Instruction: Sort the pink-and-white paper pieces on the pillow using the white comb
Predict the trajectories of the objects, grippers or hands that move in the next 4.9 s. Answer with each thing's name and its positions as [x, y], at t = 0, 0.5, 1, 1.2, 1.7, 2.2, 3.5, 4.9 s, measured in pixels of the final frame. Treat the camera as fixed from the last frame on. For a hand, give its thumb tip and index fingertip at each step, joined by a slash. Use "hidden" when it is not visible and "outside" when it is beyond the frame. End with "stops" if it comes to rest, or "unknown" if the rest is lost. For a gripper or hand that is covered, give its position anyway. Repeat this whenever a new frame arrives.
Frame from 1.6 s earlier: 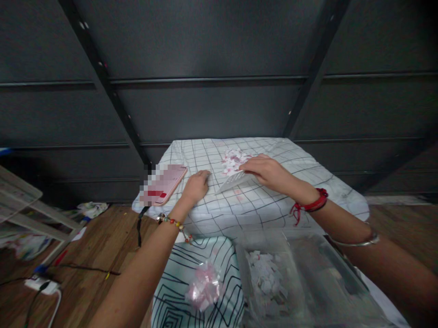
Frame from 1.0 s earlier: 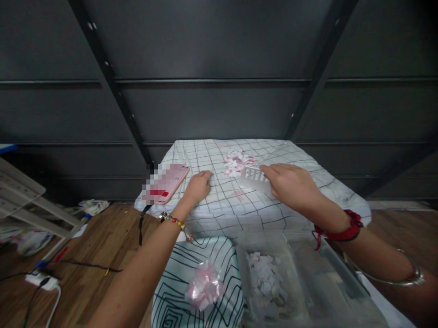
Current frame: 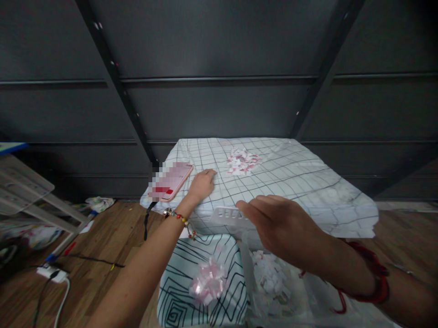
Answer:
white slotted plastic comb: [233, 218] [249, 174] [253, 187] [259, 189] stops
mint basket with black line pattern: [203, 281] [203, 281] [203, 281] [204, 279] [205, 264] hidden [197, 272] [202, 273]
left hand: [209, 179]/[217, 174] [210, 179]/[217, 175] [223, 197]/[225, 197] [216, 235]/[214, 231] [198, 228]/[205, 228] unknown
right hand: [255, 213]/[242, 218] [270, 174]/[256, 170] [254, 201]/[250, 195] [255, 213]/[252, 211] [262, 226]/[256, 230] [262, 226]/[255, 230] [257, 234]/[251, 238] [248, 250]/[246, 253]

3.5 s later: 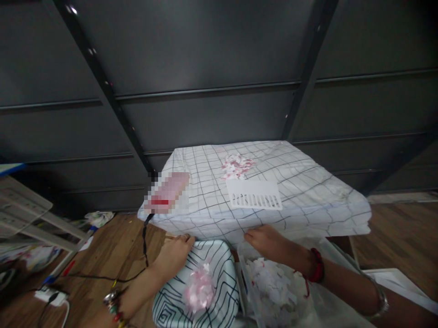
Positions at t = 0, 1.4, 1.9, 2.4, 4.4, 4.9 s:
mint basket with black line pattern: [198, 284] [201, 285] [201, 284] [207, 276] [203, 274] [205, 272]
clear plastic two-compartment container: [307, 286] [307, 289] [307, 289] [309, 290] hidden [298, 279]
left hand: [185, 245]/[191, 246] [210, 256]/[214, 248] [235, 305]/[230, 286] [228, 299]/[230, 283] [195, 271]/[206, 257] [192, 263]/[208, 250]
right hand: [255, 240]/[251, 244] [248, 256]/[246, 260] [252, 257]/[246, 261] [251, 257]/[251, 262] unknown

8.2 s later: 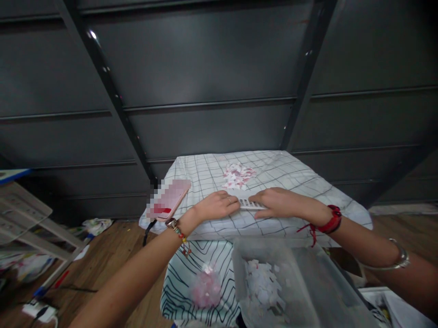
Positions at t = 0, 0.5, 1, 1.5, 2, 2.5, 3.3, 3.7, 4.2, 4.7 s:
white slotted plastic comb: [247, 201] [246, 177] [241, 182] [244, 186] [243, 189] [237, 207] [241, 185] [242, 186] [268, 210] [263, 178]
left hand: [236, 206]/[235, 207] [215, 184]/[215, 176] [212, 189]/[212, 186] [213, 190]/[213, 187] [210, 190]/[212, 188] [209, 200]/[211, 192] [208, 199]/[209, 192] [208, 199]/[209, 192] [215, 201]/[218, 195] [232, 195]/[224, 181]
right hand: [255, 215]/[251, 205] [264, 172]/[251, 168] [254, 177]/[240, 173] [261, 179]/[244, 175] [259, 184]/[244, 180] [250, 202]/[238, 200] [257, 182]/[243, 179] [258, 179]/[246, 179] [282, 196]/[280, 201] [278, 173]/[271, 175]

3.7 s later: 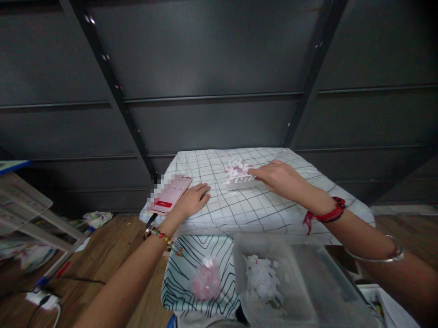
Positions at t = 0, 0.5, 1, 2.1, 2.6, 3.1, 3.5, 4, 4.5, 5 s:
white slotted plastic comb: [244, 182] [271, 207] [267, 175] [262, 183] [275, 185] [281, 192] [272, 195] [284, 207] [262, 174] [259, 179]
left hand: [209, 195]/[210, 188] [216, 197]/[219, 190] [233, 191]/[225, 177] [233, 194]/[227, 179] [235, 197]/[229, 179] [235, 196]/[230, 180] [235, 196]/[231, 180] [239, 210]/[234, 184] [239, 210]/[230, 182] [239, 210]/[231, 182]
right hand: [262, 176]/[248, 175] [287, 193]/[284, 198] [282, 170]/[275, 171] [280, 176]/[274, 179] [293, 182]/[284, 183] [300, 185]/[292, 189] [293, 188]/[286, 190] [300, 197]/[294, 200] [277, 172]/[270, 170] [277, 174]/[265, 173]

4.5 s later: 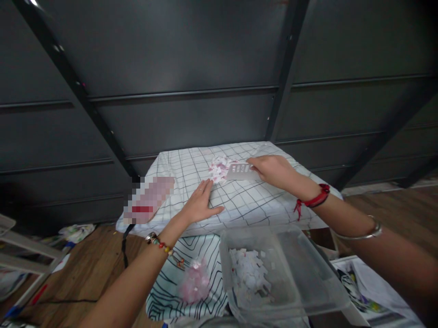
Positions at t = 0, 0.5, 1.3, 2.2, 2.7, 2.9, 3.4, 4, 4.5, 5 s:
white slotted plastic comb: [242, 170] [238, 175] [249, 186] [236, 177] [242, 183] [246, 185] [246, 188] [232, 183] [234, 188] [241, 186]
left hand: [223, 209]/[213, 181] [222, 208]/[213, 181] [209, 208]/[203, 186] [205, 196]/[200, 181] [213, 196]/[212, 183] stops
right hand: [255, 167]/[249, 166] [254, 169]/[244, 169] [269, 186]/[263, 190] [250, 171]/[245, 171] [256, 175]/[248, 175] [259, 176]/[252, 177] [260, 178]/[252, 179] [249, 175]/[241, 178] [252, 178]/[243, 183] [264, 179]/[254, 181]

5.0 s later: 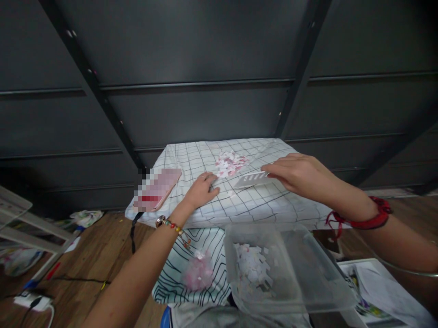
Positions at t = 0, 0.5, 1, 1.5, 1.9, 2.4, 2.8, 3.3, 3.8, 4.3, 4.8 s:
white slotted plastic comb: [250, 180] [250, 178] [252, 183] [251, 185] [252, 183] [257, 179] [256, 176] [251, 184] [264, 194] [261, 171] [253, 180]
right hand: [275, 175]/[264, 176] [271, 172]/[260, 174] [272, 175]/[262, 177] [273, 178]/[264, 181] [275, 176]/[267, 180] [282, 175]/[271, 177] [278, 173]/[268, 174] [267, 179]/[259, 179] [281, 183]/[275, 186] [278, 168]/[273, 169] [272, 178]/[265, 179]

